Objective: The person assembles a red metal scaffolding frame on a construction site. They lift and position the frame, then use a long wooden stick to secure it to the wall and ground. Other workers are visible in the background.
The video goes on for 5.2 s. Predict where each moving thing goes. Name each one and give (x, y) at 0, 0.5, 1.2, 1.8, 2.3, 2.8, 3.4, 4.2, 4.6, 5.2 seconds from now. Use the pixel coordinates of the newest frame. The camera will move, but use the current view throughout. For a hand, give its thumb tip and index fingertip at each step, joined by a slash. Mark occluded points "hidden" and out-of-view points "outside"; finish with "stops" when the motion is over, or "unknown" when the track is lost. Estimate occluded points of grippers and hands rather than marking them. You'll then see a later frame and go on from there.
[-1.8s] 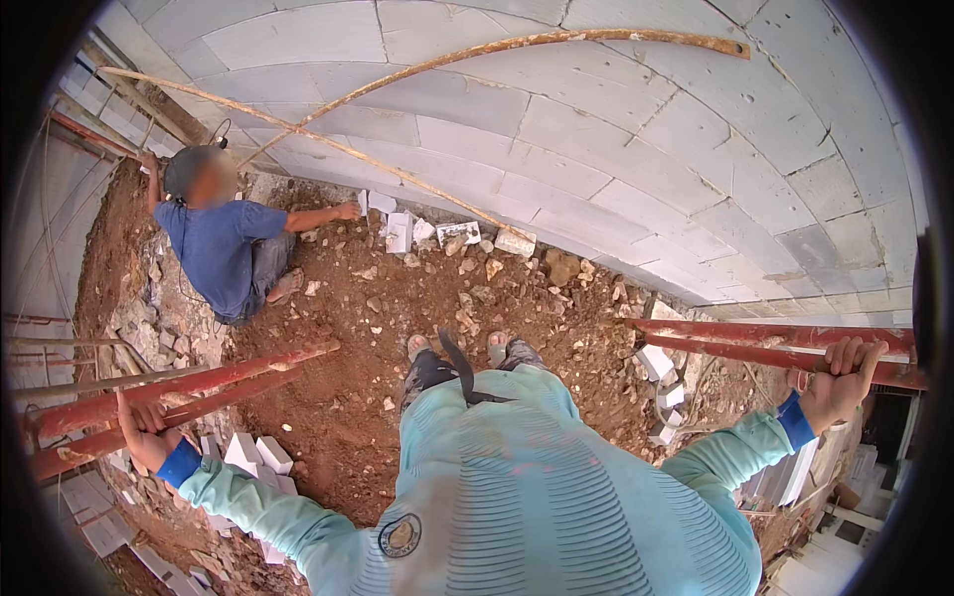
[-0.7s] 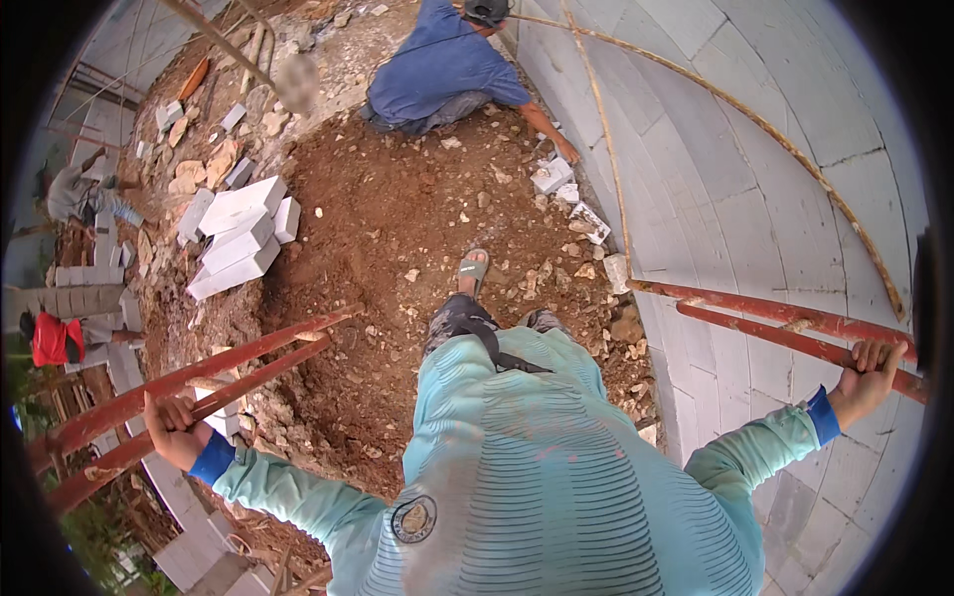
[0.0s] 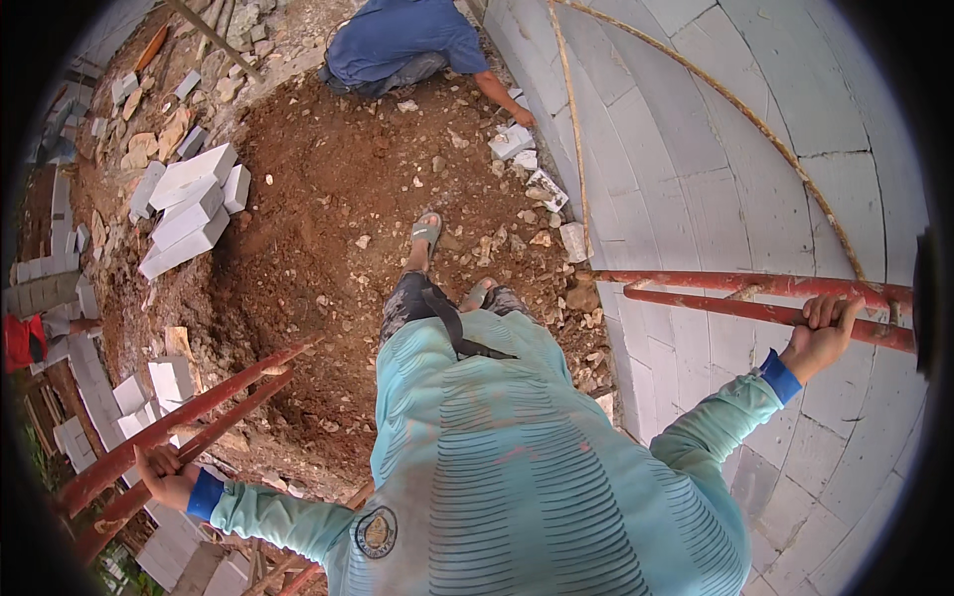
red metal scaffolding frame: (753, 285) (764, 250) (800, 263) (789, 271) (778, 296) (796, 322) (856, 349) (662, 414) (580, 485) (553, 487)
left hand: (134, 453)/(148, 457) (139, 457)/(134, 443) (138, 439)/(146, 430) (142, 440)/(136, 426) (133, 441)/(128, 425) (140, 400)/(139, 387) (148, 355)/(156, 345) (106, 409)/(119, 424) (109, 407)/(119, 422) (143, 453)/(157, 472)
right hand: (861, 300)/(837, 324) (862, 263)/(836, 295) (856, 272)/(832, 297) (855, 278)/(829, 300) (858, 293)/(829, 320) (834, 279)/(814, 295) (825, 294)/(806, 308) (791, 259)/(772, 294) (787, 254)/(769, 288) (805, 256)/(793, 288)

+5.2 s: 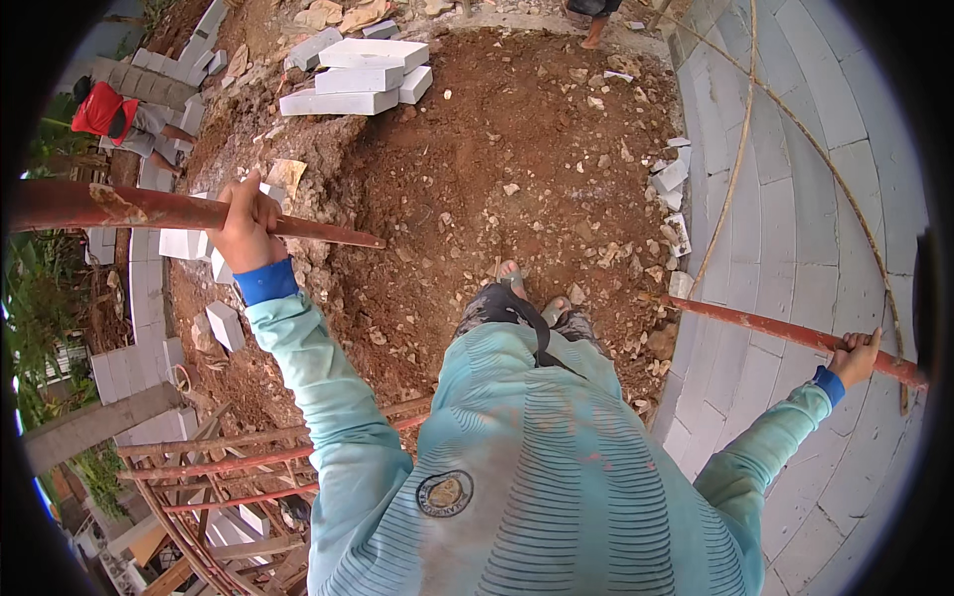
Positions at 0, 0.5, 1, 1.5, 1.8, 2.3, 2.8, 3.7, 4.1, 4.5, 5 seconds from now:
red metal scaffolding frame: (783, 331) (818, 339) (823, 333) (869, 318) (843, 302) (901, 294) (899, 303) hidden (913, 319) (891, 306) (866, 313)
left hand: (252, 172)/(248, 204) (223, 224)/(228, 243) (230, 235)/(238, 249) (211, 232)/(218, 259) (263, 186)/(268, 212) (261, 158)/(271, 175) (256, 167)/(267, 182) (269, 179)/(276, 196) (265, 180)/(274, 201) (348, 152)/(289, 178) unknown
right hand: (877, 330)/(865, 351) (865, 281)/(855, 302) (865, 301)/(853, 321) (894, 319)/(881, 339) (865, 271)/(857, 286) (855, 237)/(842, 247) (857, 247)/(843, 254) (862, 261)/(848, 267) (863, 263)/(849, 270) (859, 257)/(846, 266) (839, 264)/(821, 278)

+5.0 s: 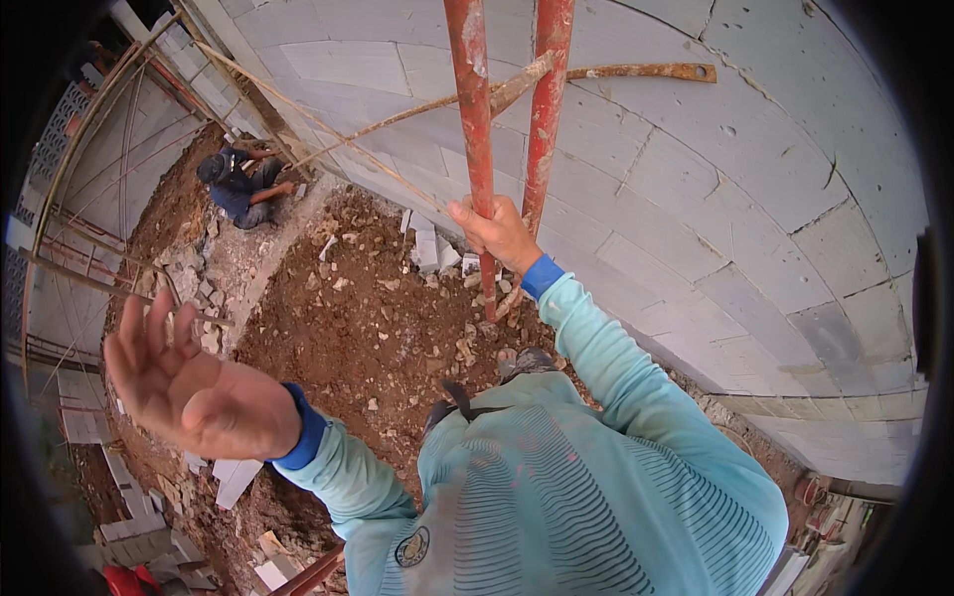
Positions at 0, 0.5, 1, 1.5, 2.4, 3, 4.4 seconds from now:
red metal scaffolding frame: (540, 149) (534, 157) (538, 284) (596, 287) (621, 116) (656, 78) (707, 48)
long rusty brace rod: (432, 106) (432, 106) (432, 106) (432, 106) (432, 106) (432, 106) (478, 92)
left hand: (181, 410)/(108, 339) outside outside outside (268, 424)/(242, 395) (597, 207)/(583, 206) (632, 86)/(624, 65)
right hand: (453, 204)/(472, 229) (454, 195)/(481, 224) (536, 202)/(549, 223) (569, 223)/(581, 243) (530, 268)/(529, 258) (682, 92)/(669, 89) (584, 158)/(611, 130)

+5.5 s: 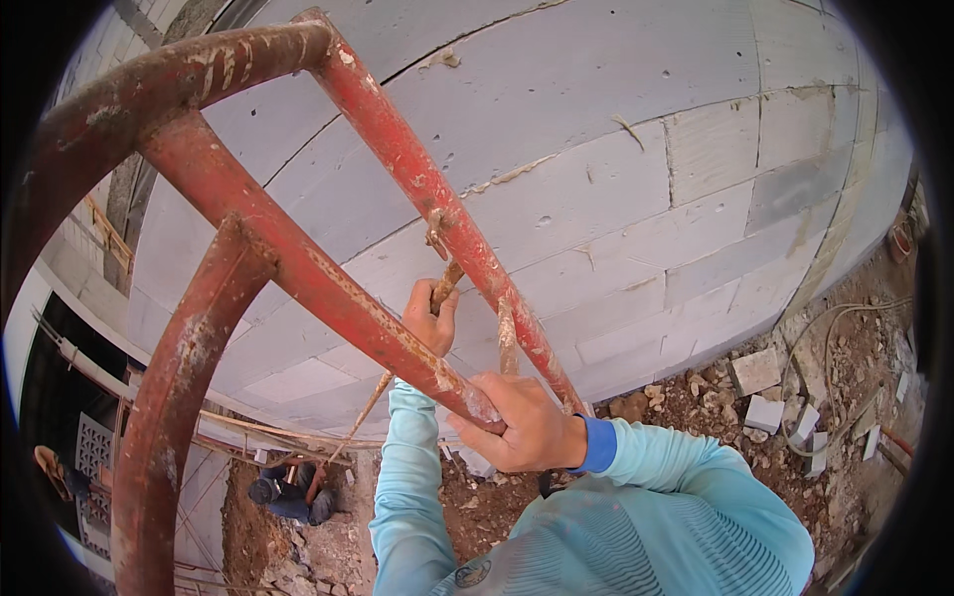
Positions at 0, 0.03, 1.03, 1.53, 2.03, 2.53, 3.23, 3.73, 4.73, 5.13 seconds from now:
red metal scaffolding frame: (462, 238) (466, 241) (480, 242) (428, 243) (384, 175) (376, 181) (378, 199) (356, 213) (380, 218) (424, 266)
long rusty brace rod: (376, 395) (376, 395) (361, 404) (373, 400) (384, 405) (347, 402) (348, 409) (333, 414) (339, 392) (350, 369)
left hand: (453, 290)/(442, 290) (453, 291)/(442, 292) (424, 309)/(411, 315) (441, 326)/(425, 325) (455, 339)/(443, 336) (389, 330)/(373, 325) (391, 330)/(380, 326) (367, 327)/(356, 324) (388, 287)/(378, 278) (391, 320)/(354, 296)
right hand: (454, 423)/(459, 387) (455, 424)/(460, 387) (465, 422)/(467, 388) (431, 427)/(428, 387) (427, 251)/(384, 241) (416, 269)/(390, 255) (412, 254)/(375, 254) (394, 268)/(353, 268) (425, 259)/(430, 227) (439, 301)/(441, 280)

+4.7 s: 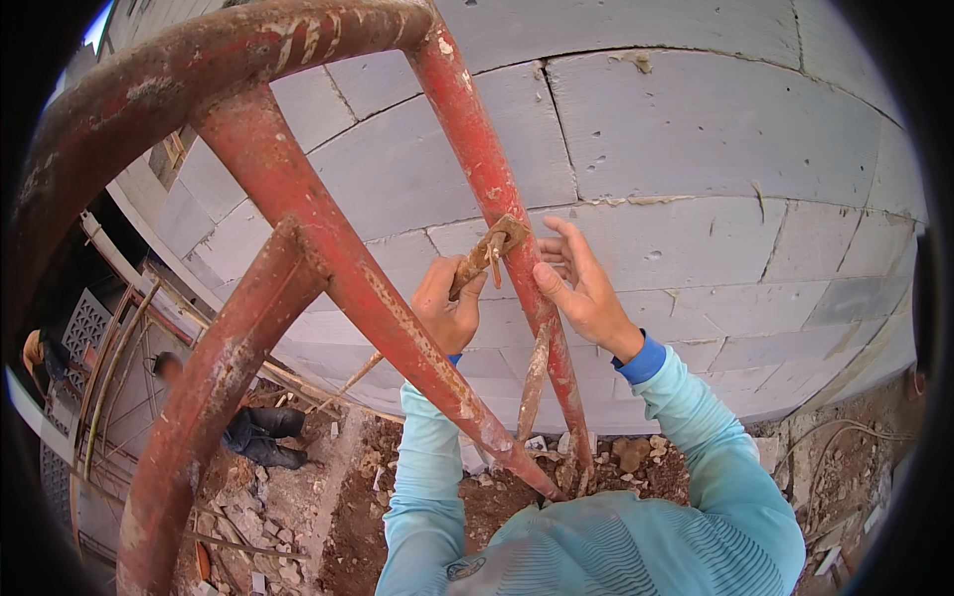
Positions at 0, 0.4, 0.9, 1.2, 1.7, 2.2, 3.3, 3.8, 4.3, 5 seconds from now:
red metal scaffolding frame: (499, 201) (529, 269) (551, 365) (550, 413) (559, 421) (560, 463) (542, 485) (555, 471) (551, 471) (557, 463)
long rusty brace rod: (370, 365) (389, 344) (389, 344) (389, 344) hidden hidden hidden hidden hidden hidden
long rusty brace rod: (313, 384) (313, 384) (313, 384) (313, 384) (313, 384) (313, 384) (491, 447) (484, 436) (487, 439) (479, 444)
left hand: (477, 277)/(469, 264) (477, 317)/(442, 276) (531, 484)/(547, 446) (539, 486)/(534, 455) (533, 564)/(541, 558) (549, 499)/(556, 499) (525, 449)/(534, 453) (533, 446)/(541, 448) (533, 447)/(542, 449) (530, 452)/(539, 460)
right hand: (541, 264)/(547, 230) (534, 312)/(533, 287) (561, 339)/(554, 317) (553, 484)/(546, 445) (548, 495)/(553, 471) (574, 514)/(610, 469) (552, 505)/(556, 510) (562, 497)/(570, 500) stops

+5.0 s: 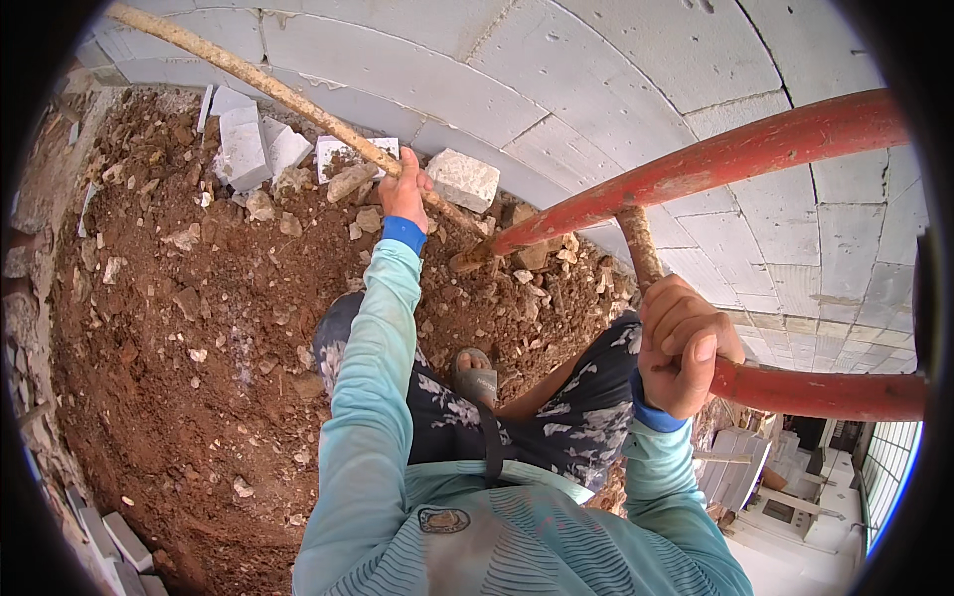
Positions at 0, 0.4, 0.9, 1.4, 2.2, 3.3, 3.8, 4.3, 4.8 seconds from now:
red metal scaffolding frame: (693, 167) (706, 153) (736, 229) (735, 185) (685, 177) (660, 187) stops
long rusty brace rod: (283, 92) (271, 89) (280, 104) (257, 100) (263, 128) (307, 135) (304, 149) (303, 145) (336, 150)
left hand: (402, 146)/(410, 177) (405, 130)/(407, 164) (402, 141)/(409, 177) (402, 148)/(409, 186) (398, 172)/(400, 211) (405, 167)/(411, 196) (401, 181)/(406, 211) (404, 186)/(409, 214) (410, 175)/(413, 208)
right hand: (710, 338)/(675, 346) (711, 336)/(676, 359) (748, 348)/(724, 367) (733, 327)/(709, 348) (711, 324)/(687, 334) (500, 279)/(498, 274) (507, 270)/(498, 275) (497, 266)/(489, 268) (499, 265)/(493, 267)

